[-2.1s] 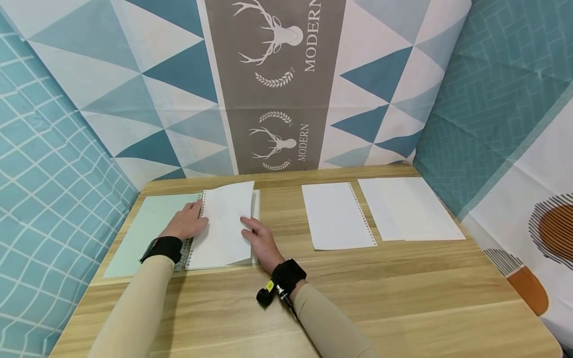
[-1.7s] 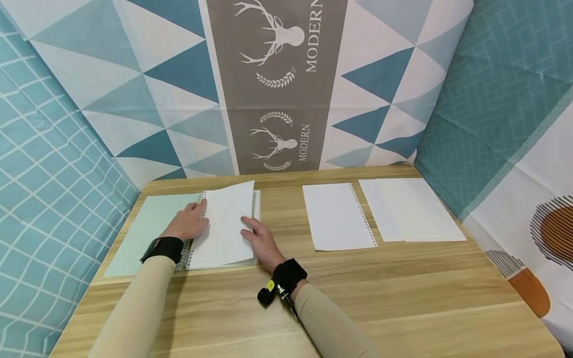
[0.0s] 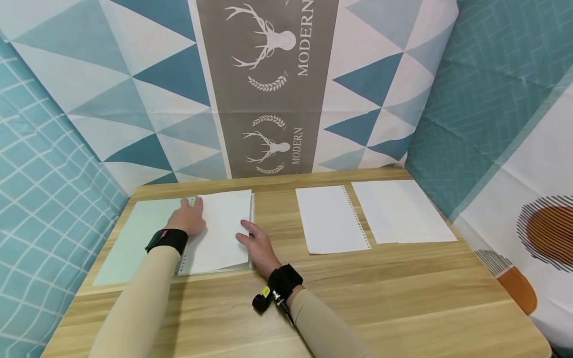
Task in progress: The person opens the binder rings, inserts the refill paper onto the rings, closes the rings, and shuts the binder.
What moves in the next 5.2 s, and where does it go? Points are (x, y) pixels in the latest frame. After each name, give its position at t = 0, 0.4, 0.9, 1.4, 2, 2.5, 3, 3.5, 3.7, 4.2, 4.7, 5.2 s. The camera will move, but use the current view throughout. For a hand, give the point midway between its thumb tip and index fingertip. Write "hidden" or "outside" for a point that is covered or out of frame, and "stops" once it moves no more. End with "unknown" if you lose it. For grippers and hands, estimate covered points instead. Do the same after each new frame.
mint green ring binder: (178, 237) (178, 237) (178, 237) (180, 237) (221, 234) (232, 235) stops
white punched refill sheet: (219, 231) (219, 230) (220, 232) (221, 232) (259, 232) (269, 232) stops
left hand: (191, 208) (192, 206) (194, 207) (198, 233) (242, 235) (258, 235) (260, 236) (273, 237) (302, 249) (313, 264) (312, 264) (306, 259)
right hand: (232, 228) (233, 228) (236, 231) (235, 265) (284, 260) (293, 256) (290, 247) (289, 246) (296, 238) (351, 222) (346, 228) (310, 246)

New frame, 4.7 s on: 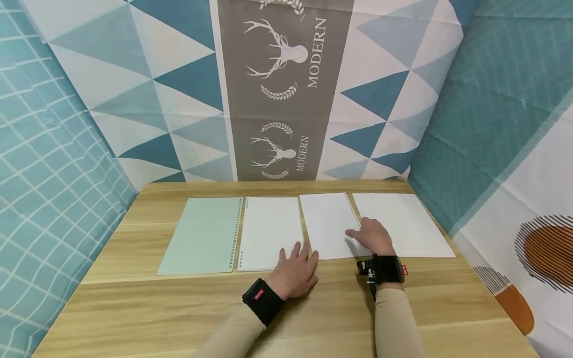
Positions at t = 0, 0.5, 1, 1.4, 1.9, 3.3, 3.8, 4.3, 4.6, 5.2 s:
white punched refill sheet: (334, 225) (335, 224) (337, 223) (338, 212) (347, 194) (338, 208) (320, 202) (306, 198) (301, 212) (300, 223)
left hand: (313, 268) (306, 263) (308, 263) (309, 263) (309, 256) (298, 249) (289, 235) (261, 220) (259, 217) (244, 228)
right hand: (347, 235) (311, 251) (320, 244) (335, 219) (365, 199) (363, 222) (342, 218) (324, 215) (316, 218) (315, 228)

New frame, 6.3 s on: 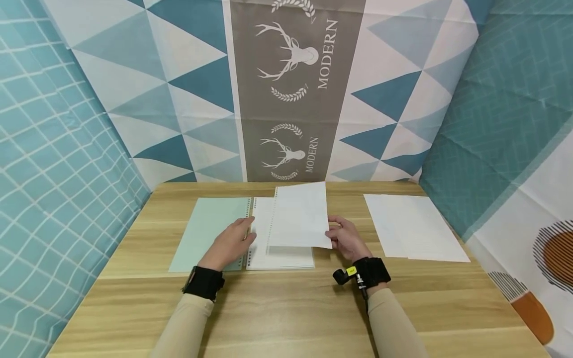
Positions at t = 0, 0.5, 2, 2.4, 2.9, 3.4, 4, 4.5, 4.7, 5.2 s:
white punched refill sheet: (300, 216) (297, 209) (281, 230) (282, 224) (283, 223) (282, 223) (280, 224) stops
left hand: (248, 227) (243, 223) (247, 223) (249, 230) (244, 226) (247, 236) (246, 245) stops
right hand: (321, 227) (319, 222) (302, 236) stops

